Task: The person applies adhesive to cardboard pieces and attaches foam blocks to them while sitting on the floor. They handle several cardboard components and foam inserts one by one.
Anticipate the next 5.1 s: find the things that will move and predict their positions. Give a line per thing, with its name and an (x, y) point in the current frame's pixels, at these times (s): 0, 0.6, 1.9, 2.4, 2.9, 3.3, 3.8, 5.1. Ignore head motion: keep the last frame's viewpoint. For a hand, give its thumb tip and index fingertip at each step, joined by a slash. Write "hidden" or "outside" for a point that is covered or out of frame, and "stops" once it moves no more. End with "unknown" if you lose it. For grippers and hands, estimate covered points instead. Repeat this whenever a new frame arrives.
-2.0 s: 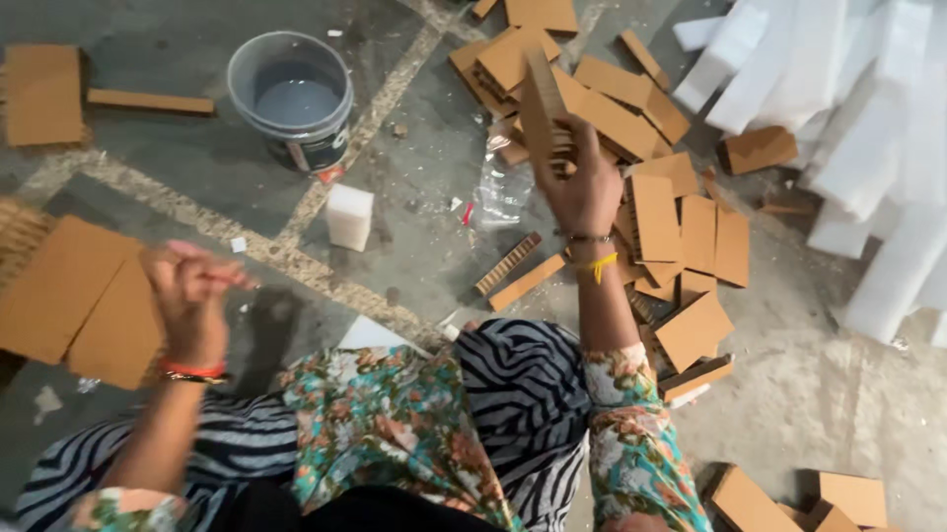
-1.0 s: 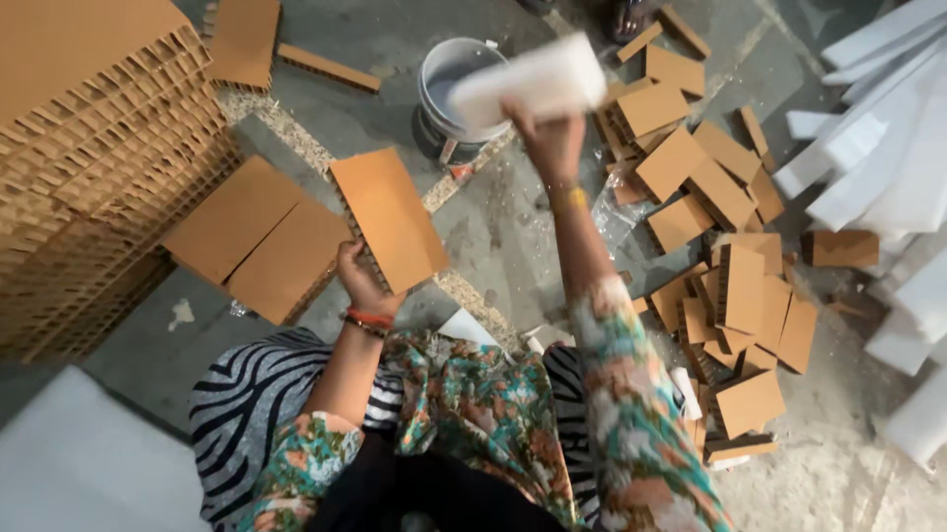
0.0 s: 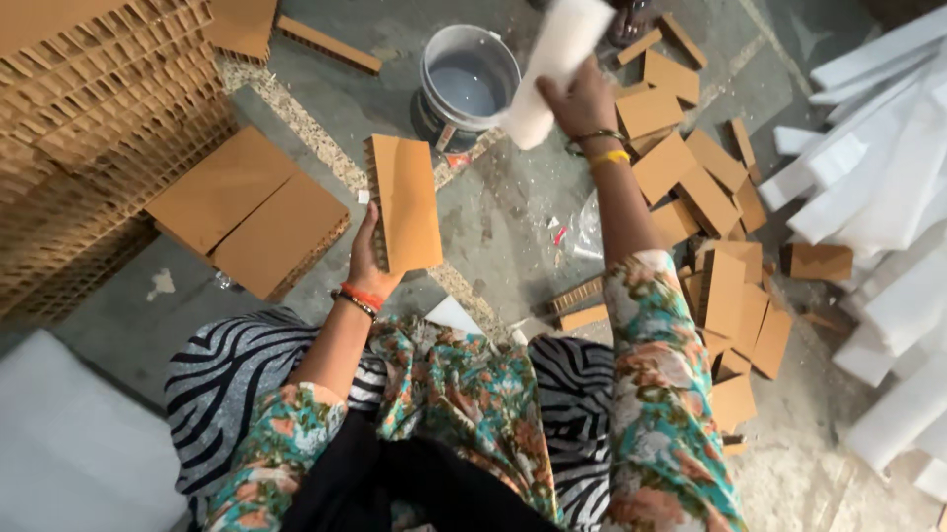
white foam block: (556, 66) (546, 209) (593, 226) (515, 303) (587, 213) (543, 259) (578, 209) (502, 179)
honeycomb cardboard piece: (405, 202) (465, 243) (470, 252) (427, 207) (481, 249) (468, 226) (458, 240) (403, 201)
left hand: (370, 205)/(401, 197) (437, 231)/(468, 230) (439, 238)/(467, 238) (386, 208)/(421, 201) (457, 248)/(474, 230) (436, 232)/(469, 231) (422, 223)/(457, 220) (362, 205)/(390, 193)
right hand: (539, 82)/(559, 66) (497, 233)/(508, 215) (545, 206)/(599, 156) (497, 290)/(499, 244) (530, 211)/(544, 202) (492, 275)/(506, 240) (518, 239)/(526, 215) (471, 196)/(485, 178)

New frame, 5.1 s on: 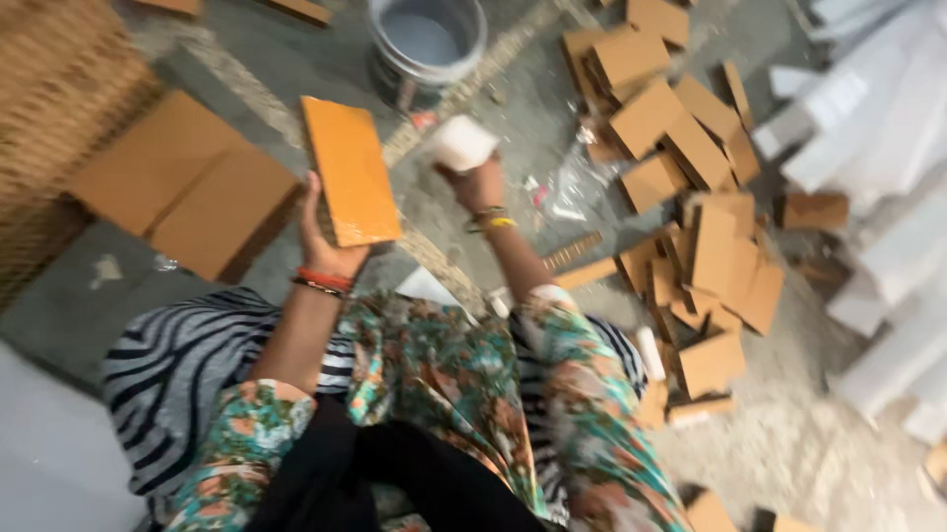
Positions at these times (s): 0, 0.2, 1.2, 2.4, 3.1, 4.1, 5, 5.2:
honeycomb cardboard piece: (351, 170) (339, 169) (398, 186) (419, 213) (291, 95) (195, 115) (152, 127) (144, 129)
honeycomb cardboard piece: (713, 251) (713, 251) (491, 152) (448, 211) (334, 134) (235, 142) (198, 161) (191, 165)
honeycomb cardboard piece: hidden hidden (684, 260) (684, 260) (684, 260) (684, 260) (683, 238) (657, 231)
left hand: (304, 175)/(337, 161) (296, 173)/(328, 160) (397, 233)/(393, 185) (439, 248)/(406, 176) (304, 157)/(247, 76) (221, 166)/(185, 122) unknown
right hand: (433, 164)/(449, 143) (444, 189)/(470, 138) (480, 242)/(519, 157) (439, 292)/(462, 205) (496, 232)/(509, 181) (489, 237)/(499, 189) (663, 276)/(700, 258) (646, 264)/(680, 247)

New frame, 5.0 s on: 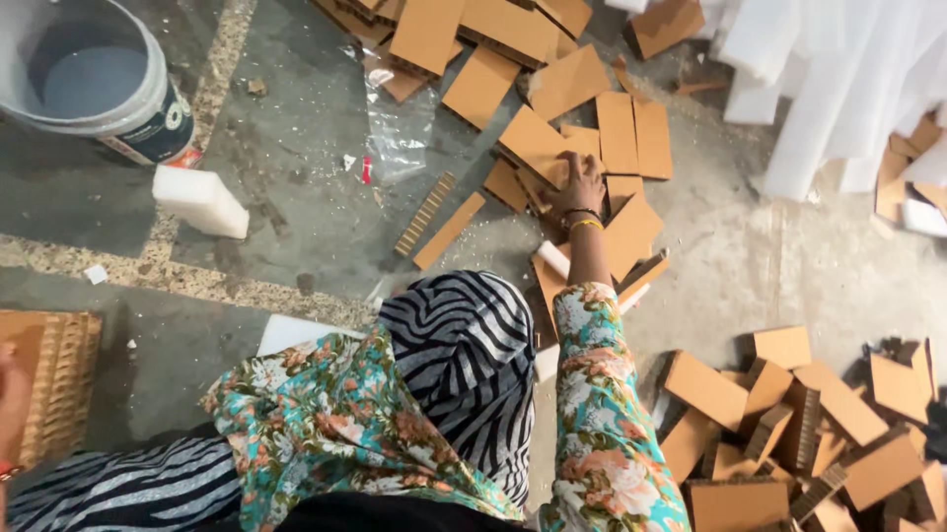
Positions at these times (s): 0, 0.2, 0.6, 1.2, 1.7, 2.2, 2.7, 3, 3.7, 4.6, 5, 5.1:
white foam block: (201, 201) (201, 201) (201, 201) (207, 226) (70, 62) (54, 59) (219, 271) (226, 223) (241, 295) (227, 388) (240, 307) (227, 366)
honeycomb cardboard piece: (537, 145) (504, 156) (135, 335) (39, 317) (69, 311) (89, 310) (144, 299) (204, 313) (193, 328) (87, 325) (173, 318) (150, 310)
right hand: (539, 193)/(562, 155) (509, 195)/(533, 159) (243, 393)/(214, 312) (225, 249)/(239, 220) (112, 113)/(115, 60) (65, 57)/outside (237, 298)/(237, 265) (215, 249)/(219, 223) (244, 286)/(228, 236) (240, 351)/(223, 334) (254, 322)/(236, 287) (251, 348)/(223, 319)

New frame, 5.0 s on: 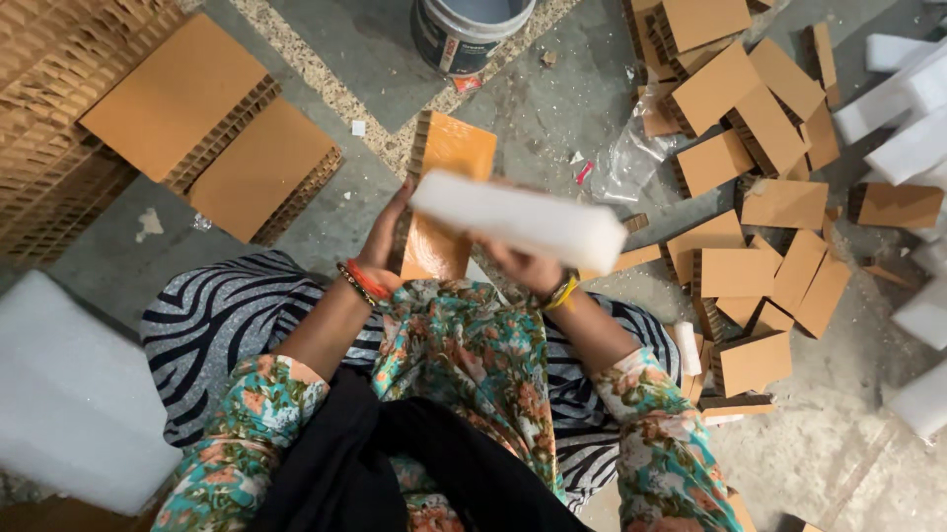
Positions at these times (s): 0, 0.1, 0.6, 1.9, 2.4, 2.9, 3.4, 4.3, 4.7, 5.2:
white foam block: (518, 220) (484, 257) (569, 191) (567, 61) (515, 121) stops
honeycomb cardboard piece: (447, 192) (437, 175) (448, 204) (393, 156) (391, 146) (391, 146) (417, 168) (437, 191) (441, 195) (308, 136)
honeycomb cardboard piece: (737, 272) (737, 272) (737, 272) (737, 272) (737, 272) (763, 262) (532, 117) (465, 189) (468, 193) (350, 162)
left hand: (407, 182)/(448, 182) (390, 171)/(433, 172) (412, 186)/(455, 187) (350, 145)/(400, 137) (358, 132)/(406, 136) (367, 141)/(401, 133) (390, 173)/(428, 162) (445, 199)/(432, 150) (448, 198)/(435, 150) (342, 171)/(306, 110)
right hand: (491, 234)/(497, 200) (488, 253)/(471, 216) (515, 193)/(538, 167) (530, 107)/(565, 82) (645, 148)/(673, 118) (730, 230)/(776, 250) (512, 230)/(549, 150) (455, 284)/(477, 195) (453, 287)/(475, 197) (582, 197)/(610, 143)

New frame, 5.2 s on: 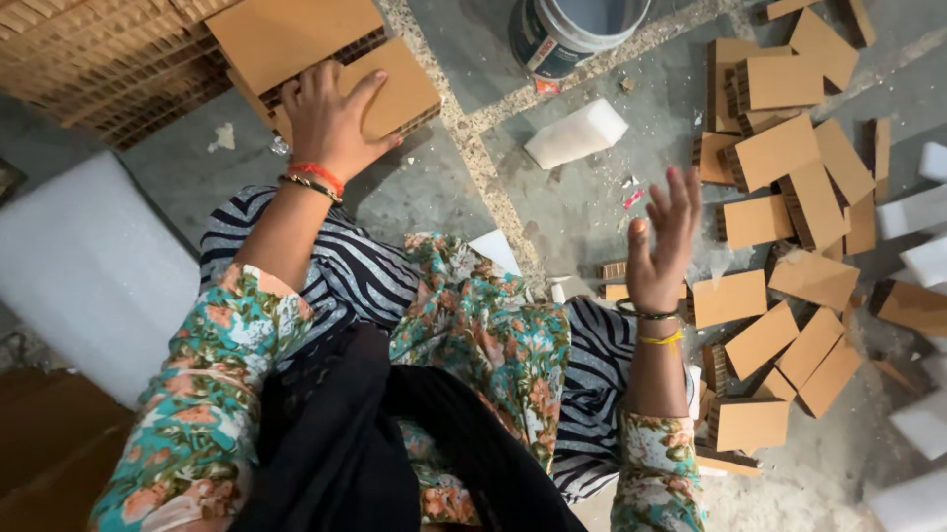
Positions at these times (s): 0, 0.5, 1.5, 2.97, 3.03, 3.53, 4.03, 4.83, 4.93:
white foam block: (576, 133) (576, 133) (576, 133) (576, 133) (560, 119) outside outside (575, 176) (535, 200)
honeycomb cardboard piece: (373, 92) (369, 76) hidden (293, 77) stops
honeycomb cardboard piece: (728, 297) (728, 297) (719, 302) (449, 153) (450, 151) (448, 151) (451, 148) (477, 209) (476, 176)
left hand: (397, 134)/(380, 65) (382, 119)/(359, 54) (449, 115)/(442, 102) (427, 130)/(465, 150) (425, 124)/(461, 145) (423, 119)/(463, 132) (424, 115)/(465, 134) (455, 150)/(505, 167) (443, 129)/(499, 151)
right hand: (634, 217)/(674, 171) (647, 244)/(677, 208) (711, 288)/(749, 301) (559, 147)/(616, 113) (551, 142)/(602, 106) outside outside (524, 172)/(539, 155) (489, 210)/(514, 176)

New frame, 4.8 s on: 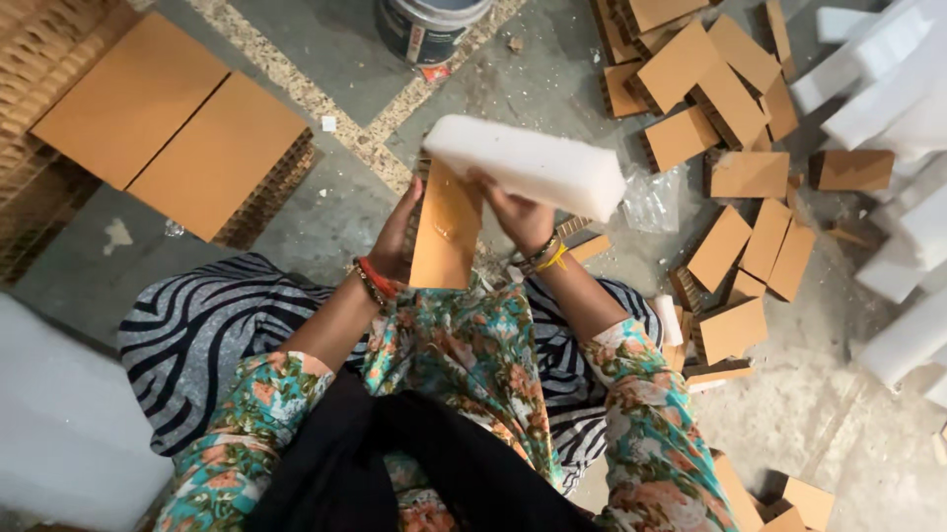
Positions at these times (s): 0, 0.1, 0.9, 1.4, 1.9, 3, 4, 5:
white foam block: (525, 166) (496, 199) (565, 191) (494, 267) (504, 239) (474, 117) stops
honeycomb cardboard piece: (445, 222) (436, 192) (453, 229) (407, 170) (446, 189) (380, 170) (393, 165) (438, 196)
honeycomb cardboard piece: (718, 248) (718, 248) (718, 248) (718, 248) (718, 248) (718, 248) (590, 110) (467, 194)
left hand: (409, 175)/(459, 176) (393, 159)/(450, 163) (427, 193)/(468, 208) (358, 145)/(412, 144) (409, 168)/(459, 171) (323, 144)/(365, 136) (372, 176)/(392, 153) (448, 204)/(426, 145)
right hand: (478, 176)/(487, 156) (456, 219)/(470, 183) (515, 177)/(525, 159) (465, 270)/(474, 250) (464, 249)/(463, 221) (513, 184)/(522, 123) (576, 206)/(608, 135) (464, 272)/(477, 181)

